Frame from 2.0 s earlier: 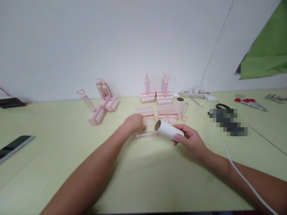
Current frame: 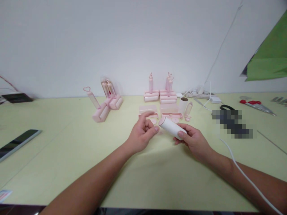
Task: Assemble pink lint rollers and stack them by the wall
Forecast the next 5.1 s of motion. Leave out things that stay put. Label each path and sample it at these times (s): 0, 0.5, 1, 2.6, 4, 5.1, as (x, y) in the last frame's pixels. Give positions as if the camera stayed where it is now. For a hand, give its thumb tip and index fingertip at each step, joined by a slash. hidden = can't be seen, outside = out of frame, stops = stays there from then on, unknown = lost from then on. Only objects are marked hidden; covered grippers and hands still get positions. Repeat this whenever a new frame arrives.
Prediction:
white lint roll: (173, 128) (168, 132) (137, 112) (141, 111) (141, 112) (136, 109)
pink round end cap: (162, 121) (156, 125) hidden hidden hidden hidden
pink round end cap: (153, 121) hidden hidden (145, 107) (139, 100) (135, 98)
left hand: (160, 130)/(156, 116) (164, 134)/(161, 120) (129, 109)/(131, 113) (134, 110)/(141, 114) (150, 120)/(146, 124) (144, 115)/(140, 121)
right hand: (178, 133)/(174, 127) (174, 137)/(170, 129) (154, 122)/(153, 120) (149, 113)/(149, 111) (154, 109)/(151, 97) (159, 117)/(158, 118)

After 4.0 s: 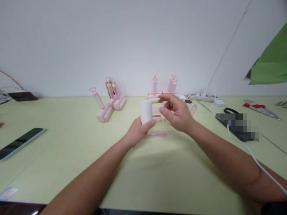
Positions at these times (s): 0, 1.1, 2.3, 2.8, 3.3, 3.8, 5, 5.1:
white lint roll: (147, 113) (142, 110) (143, 114) (150, 118) (150, 122) (158, 130) (163, 135) (163, 135)
pink round end cap: (146, 102) (142, 99) (142, 103) (152, 105) (154, 111) (163, 130) (168, 142) (168, 142)
pink roller frame: (157, 116) (155, 118) (154, 126) (158, 128) (160, 124) (169, 131) (173, 141) (174, 141)
left hand: (156, 122)/(152, 125) (149, 116)/(145, 122) (145, 114)/(149, 124) (152, 122)/(151, 131) (151, 135)/(151, 131) (165, 141)/(163, 126) (169, 148)/(168, 130) (170, 148)/(169, 130)
right hand: (161, 110)/(158, 99) (163, 119)/(161, 119) (162, 113)/(158, 112) (157, 106)/(162, 116) (157, 109)/(156, 120) (162, 133)/(165, 138) (168, 148)/(173, 146) (168, 148)/(173, 145)

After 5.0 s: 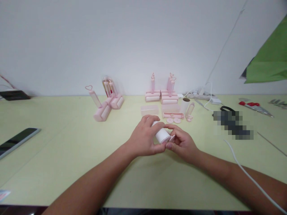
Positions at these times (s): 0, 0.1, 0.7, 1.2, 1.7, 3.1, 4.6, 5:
white lint roll: (161, 133) (161, 133) (163, 132) (161, 130) (160, 127) (144, 120) (152, 129) (146, 127)
pink round end cap: (166, 140) (166, 140) (167, 139) (166, 135) (165, 132) hidden hidden hidden
pink roller frame: (171, 139) (172, 139) (173, 138) (171, 135) (168, 133) (150, 118) (158, 128) (152, 126)
pink heart-topped handle: hidden hidden hidden hidden hidden (152, 134) hidden (164, 133)
left hand: (167, 146)/(166, 128) (168, 146)/(167, 128) (171, 143)/(167, 126) (169, 145)/(163, 124) (168, 142)/(159, 121) (144, 115)/(147, 115) (148, 116)/(160, 125) (143, 112)/(152, 119)
right hand: (166, 146)/(171, 143) (166, 146)/(171, 143) (168, 144)/(171, 141) (165, 146)/(167, 136) (172, 131)/(166, 125) (163, 140)/(159, 127) unknown

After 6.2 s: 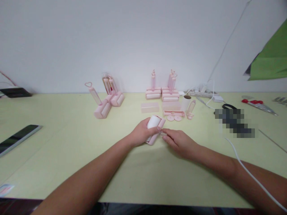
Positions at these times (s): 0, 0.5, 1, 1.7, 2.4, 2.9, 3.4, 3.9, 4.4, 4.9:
white lint roll: (152, 126) (153, 126) (156, 127) (154, 126) (155, 125) (155, 125) (156, 125) (157, 125) (158, 127) (161, 121)
pink roller frame: (157, 132) (157, 132) (160, 134) (159, 130) (160, 130) (161, 130) (161, 129) (161, 129) (162, 131) (166, 124)
pink heart-topped handle: (164, 134) (165, 135) (169, 138) (177, 144) (177, 146) (177, 146) (178, 146) (177, 146) (178, 149) (178, 141)
translucent roller cover: (150, 107) (150, 107) (150, 107) (152, 106) (151, 117) (153, 120) (154, 120) (156, 122) (157, 125) (160, 120)
left hand: (161, 129)/(159, 125) (162, 128)/(159, 126) (165, 131)/(162, 126) (153, 110)/(150, 100) (150, 118)/(151, 121) (152, 121)/(152, 122) (154, 121)/(152, 124) (155, 120)/(154, 125) (156, 122)/(156, 123) (157, 136)/(165, 123)
right hand: (163, 137)/(159, 135) (163, 137)/(160, 137) (164, 138)/(164, 142) (161, 134)/(166, 141) (162, 133)/(166, 140) (162, 133)/(166, 140) (162, 132)/(165, 140) (162, 132)/(165, 140) (163, 134)/(166, 142) (165, 127)/(165, 135)

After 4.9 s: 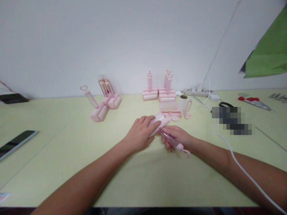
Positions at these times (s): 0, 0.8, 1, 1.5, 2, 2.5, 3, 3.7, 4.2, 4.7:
white lint roll: (157, 122) (151, 105) (151, 103) (153, 102) (154, 99) (150, 101) stops
pink roller frame: (161, 125) (152, 102) (151, 99) (153, 98) (154, 95) (150, 97) stops
pink heart-topped handle: (174, 142) (149, 94) (147, 90) (150, 87) stops
translucent roller cover: (156, 121) (151, 106) (151, 104) (153, 103) (154, 100) (150, 102) stops
white lint roll: (183, 104) (183, 104) (183, 104) (183, 104) (183, 104) (183, 104) (182, 102) (148, 128) (153, 134) (155, 137)
pink round end cap: (168, 118) (168, 118) (168, 118) (168, 118) (168, 118) (168, 118) (168, 118) (166, 124) (165, 125) (161, 132)
right hand: (162, 129)/(162, 136) (161, 128)/(158, 132) (161, 128)/(158, 132) (160, 129)/(158, 133) (160, 132)/(157, 134) (159, 132)/(157, 134) (158, 133)/(157, 134) (167, 127)/(165, 122) (164, 128)/(162, 126) (163, 135)/(160, 130)

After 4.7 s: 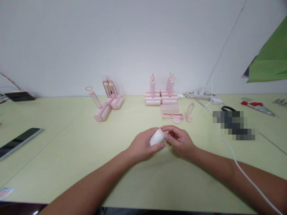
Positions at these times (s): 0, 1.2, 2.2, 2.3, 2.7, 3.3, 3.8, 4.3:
white lint roll: (157, 138) (147, 138) (150, 133) (152, 133) (153, 132) (154, 132) (153, 129) (150, 129)
pink round end cap: (177, 121) (170, 129) (163, 134) (163, 134) (163, 132) (163, 131) (162, 126) (155, 119)
left hand: (164, 145)/(164, 132) (154, 132)/(151, 125) (145, 123)/(147, 125) (146, 124)/(148, 127) (146, 123)/(148, 127) (146, 124)/(148, 129) (146, 123)/(151, 131) (154, 128)/(153, 132)
right hand: (165, 136)/(162, 131) (167, 134)/(167, 127) (165, 140)/(165, 138) (165, 139)/(165, 137) (166, 139)/(166, 137) (166, 139)/(166, 133) (167, 141)/(164, 130) (171, 128)/(171, 116)

